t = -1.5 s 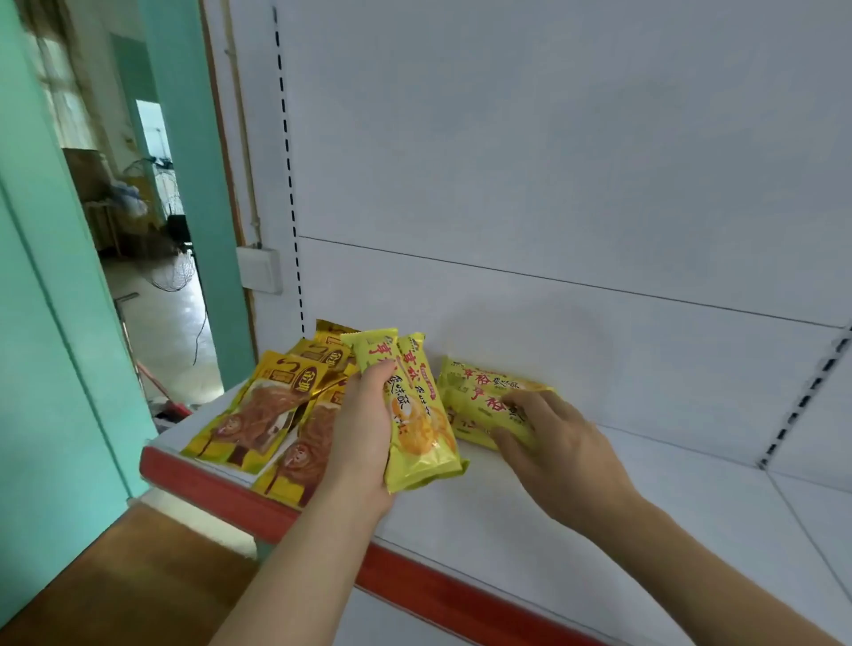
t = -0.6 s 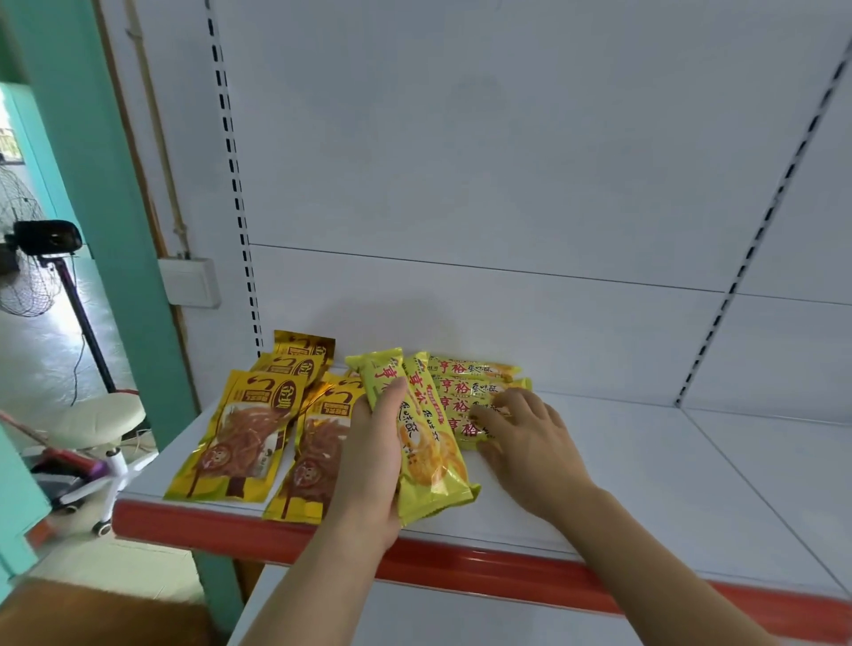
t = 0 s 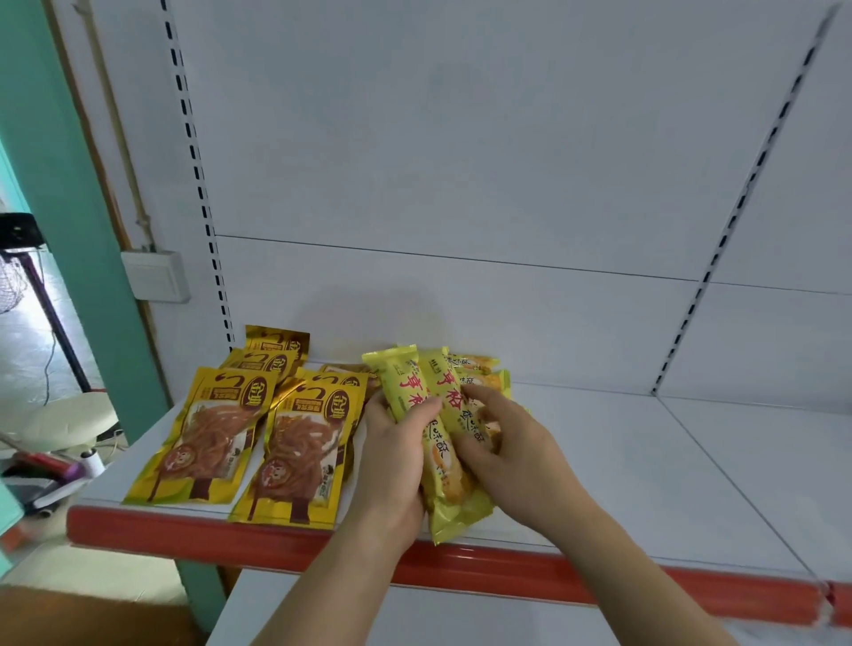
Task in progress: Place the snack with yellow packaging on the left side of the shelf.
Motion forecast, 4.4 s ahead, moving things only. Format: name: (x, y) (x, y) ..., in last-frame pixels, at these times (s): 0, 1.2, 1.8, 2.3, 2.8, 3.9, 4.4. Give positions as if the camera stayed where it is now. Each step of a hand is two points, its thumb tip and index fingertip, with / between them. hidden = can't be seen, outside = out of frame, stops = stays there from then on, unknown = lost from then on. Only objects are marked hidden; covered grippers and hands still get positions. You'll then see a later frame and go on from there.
yellow snack bar packet: (459, 424) (464, 426) (460, 443) stops
yellow snack bar packet: (423, 440) (414, 445) (453, 476) (459, 479) stops
left hand: (441, 398)/(423, 379) (397, 397)/(390, 403) (429, 465)/(413, 448) (466, 446)/(437, 420) (748, 508)/(695, 451) outside outside
right hand: (459, 430)/(458, 381) (477, 428)/(471, 409) (483, 500)/(476, 461) (510, 491)/(521, 441) (840, 583)/(843, 514) outside outside

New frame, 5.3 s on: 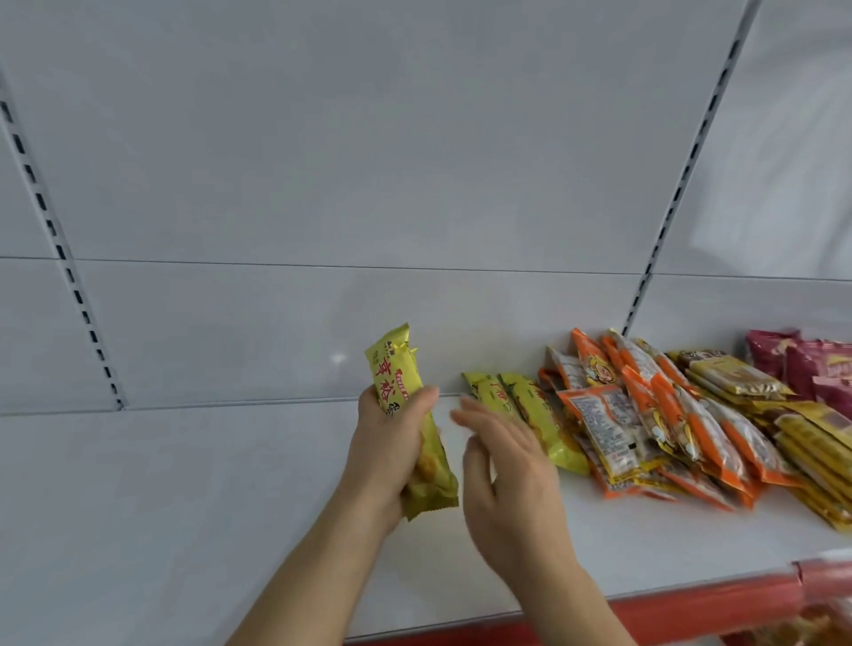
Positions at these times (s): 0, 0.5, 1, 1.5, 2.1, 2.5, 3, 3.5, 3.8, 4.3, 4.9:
yellow snack bar packet: (410, 424) (410, 434) (405, 445) (414, 454) (366, 475) (88, 573) outside outside outside outside outside
yellow snack bar packet: (429, 446) (436, 435) (438, 484) (445, 497) (412, 509) hidden hidden hidden hidden hidden hidden
yellow snack bar packet: (497, 406) (461, 386) (428, 407) (440, 414) (381, 429) (191, 483) outside outside outside outside outside
yellow snack bar packet: (546, 421) (546, 421) (546, 421) (532, 398) (417, 399) (230, 440) outside outside outside outside outside
left hand: (441, 383)/(416, 388) (431, 388)/(380, 361) (438, 383)/(410, 372) (447, 389)/(413, 374) (396, 402)/(363, 386) (193, 455)/(131, 416) outside outside outside outside outside
right hand: (477, 439)/(453, 411) (466, 424)/(477, 384) (469, 413)/(440, 395) (533, 428)/(538, 392) (429, 422)/(419, 391) (239, 474)/(236, 447) outside outside outside outside outside

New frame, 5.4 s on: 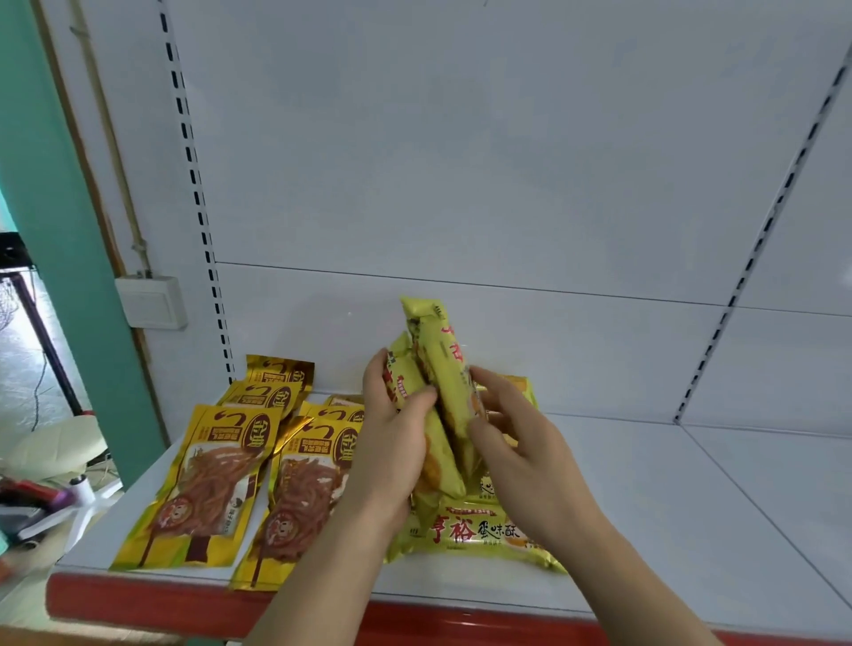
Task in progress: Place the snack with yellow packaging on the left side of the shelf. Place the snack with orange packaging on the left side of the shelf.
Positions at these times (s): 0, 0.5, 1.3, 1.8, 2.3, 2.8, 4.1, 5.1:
yellow snack bar packet: (423, 426) (374, 424) (407, 423) (439, 413) (393, 424) (433, 416) (469, 459) hidden
yellow snack bar packet: hidden (408, 407) (433, 402) (465, 387) (466, 422) (470, 420) hidden hidden
yellow snack bar packet: (449, 380) (472, 359) (471, 393) (467, 396) (462, 400) (462, 400) hidden hidden
left hand: (429, 378)/(401, 339) (390, 383)/(355, 353) (421, 385)/(383, 353) (438, 374)/(412, 341) (367, 384)/(358, 355) (444, 386)/(367, 349) (527, 437)/(489, 399) outside
right hand: (470, 414)/(462, 368) (506, 390)/(498, 350) (480, 382)/(473, 367) (473, 397)/(474, 354) (484, 429)/(458, 394) (480, 414)/(468, 380) (574, 500)/(585, 430) outside

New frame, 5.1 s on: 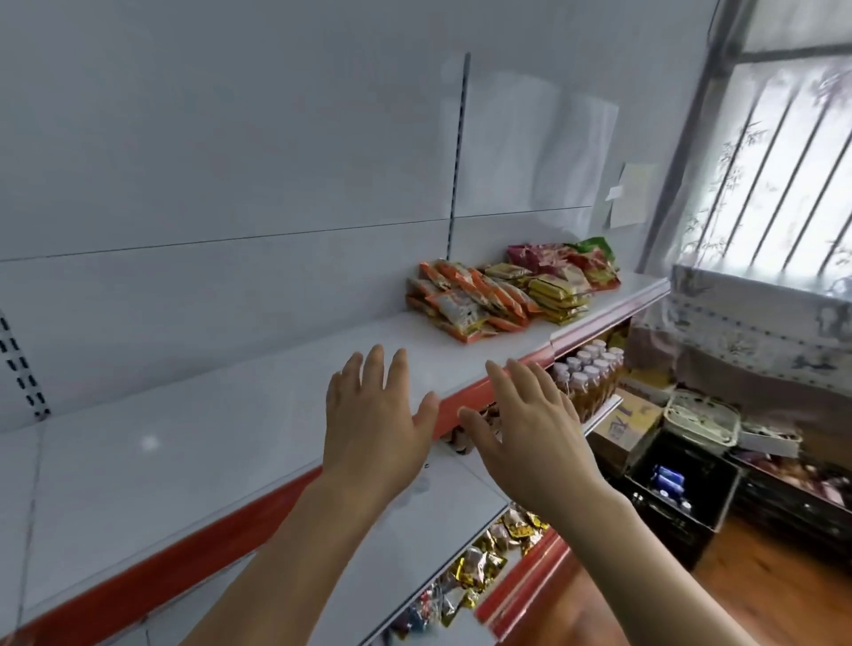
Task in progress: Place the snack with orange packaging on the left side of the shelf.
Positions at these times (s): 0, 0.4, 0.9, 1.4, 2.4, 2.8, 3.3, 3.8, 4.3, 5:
orange snack pouch: hidden hidden hidden (519, 283) (476, 288) (476, 297) (466, 314) (464, 312) (461, 322) (437, 328)
orange snack pouch: hidden hidden hidden hidden (510, 281) (489, 288) (475, 308) hidden hidden hidden
orange snack pouch: hidden hidden hidden hidden (490, 262) (490, 262) (496, 268) (465, 302) (456, 313) (416, 327)
orange snack pouch: hidden hidden hidden hidden hidden hidden (489, 298) (489, 298) (486, 280) (436, 309)
left hand: (431, 384)/(398, 340) (487, 309)/(469, 284) (519, 296)/(495, 290) (529, 260)/(507, 268) (466, 277)/(474, 268) (482, 272)/(476, 270) (464, 288)/(459, 288) (471, 284)/(453, 286) (462, 292)/(441, 288) (432, 296)/(410, 298)
right hand: (464, 402)/(491, 351) (523, 324)/(533, 299) (526, 314)/(516, 276) (536, 277)/(530, 263) (522, 287)/(512, 267) (521, 309)/(498, 273) (523, 290)/(514, 269) (512, 317)/(493, 286) (505, 300)/(491, 283) (482, 329)/(465, 309)

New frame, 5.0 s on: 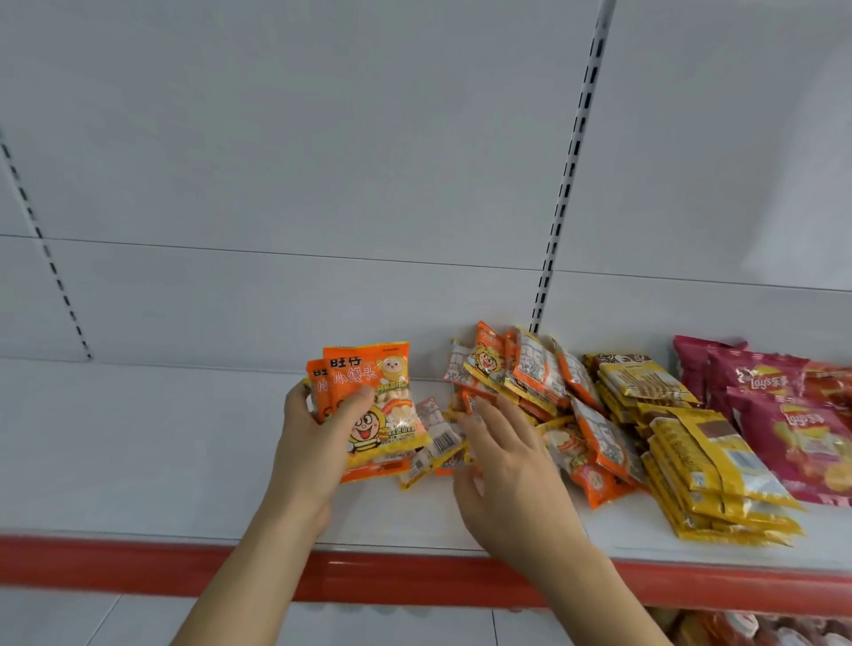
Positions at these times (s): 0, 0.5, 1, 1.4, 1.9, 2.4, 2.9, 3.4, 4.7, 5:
orange snack pouch: (357, 433) (273, 464) (33, 480) outside outside outside hidden hidden outside outside
orange snack pouch: (349, 416) (268, 440) (40, 448) outside outside outside outside outside outside outside
orange snack pouch: (375, 402) (295, 426) (55, 436) outside outside outside outside outside outside outside
orange snack pouch: (433, 442) (397, 413) (69, 435) outside outside outside outside outside outside outside
left hand: (369, 382)/(342, 372) (283, 404)/(254, 394) (43, 409)/(31, 395) outside outside outside outside outside outside outside
right hand: (463, 465)/(460, 418) (425, 442)/(406, 403) (106, 469)/(59, 421) outside outside outside outside outside outside outside

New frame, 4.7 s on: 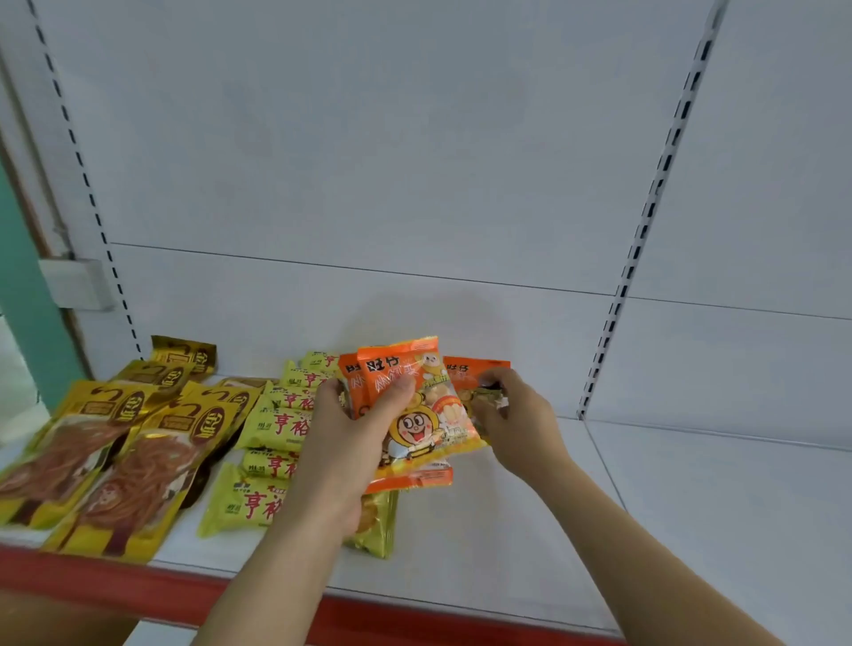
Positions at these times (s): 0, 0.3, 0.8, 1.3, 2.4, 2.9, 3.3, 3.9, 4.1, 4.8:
orange snack pouch: (406, 459) (400, 474) (440, 479) (470, 472) (449, 491) (409, 460) (410, 481) (434, 501) (427, 489) (391, 480)
orange snack pouch: hidden hidden hidden hidden hidden (420, 450) (421, 473) (457, 458) (469, 463) (462, 473)
orange snack pouch: (379, 413) (382, 418) (425, 429) (468, 421) (457, 437) (525, 429) (472, 436) (458, 425) stops
orange snack pouch: (417, 405) (416, 416) (462, 426) (552, 398) hidden (464, 407) stops
left hand: (417, 372)/(383, 369) (413, 387)/(388, 379) (458, 397)/(433, 384) (478, 405)/(450, 386) (467, 420)/(439, 394) (408, 431)/(392, 411) (405, 445)/(392, 426) (407, 406)/(435, 420) (451, 455)/(437, 428) (377, 433)/(389, 431)
right hand: (482, 398)/(481, 380) (476, 422)/(484, 397) (521, 379)/(521, 383) (551, 389)/(567, 380) (492, 420)/(474, 443) (534, 429)/(534, 390) (461, 466)/(472, 422) (487, 469)/(476, 446) (506, 472)/(463, 453) (460, 489)/(470, 431)

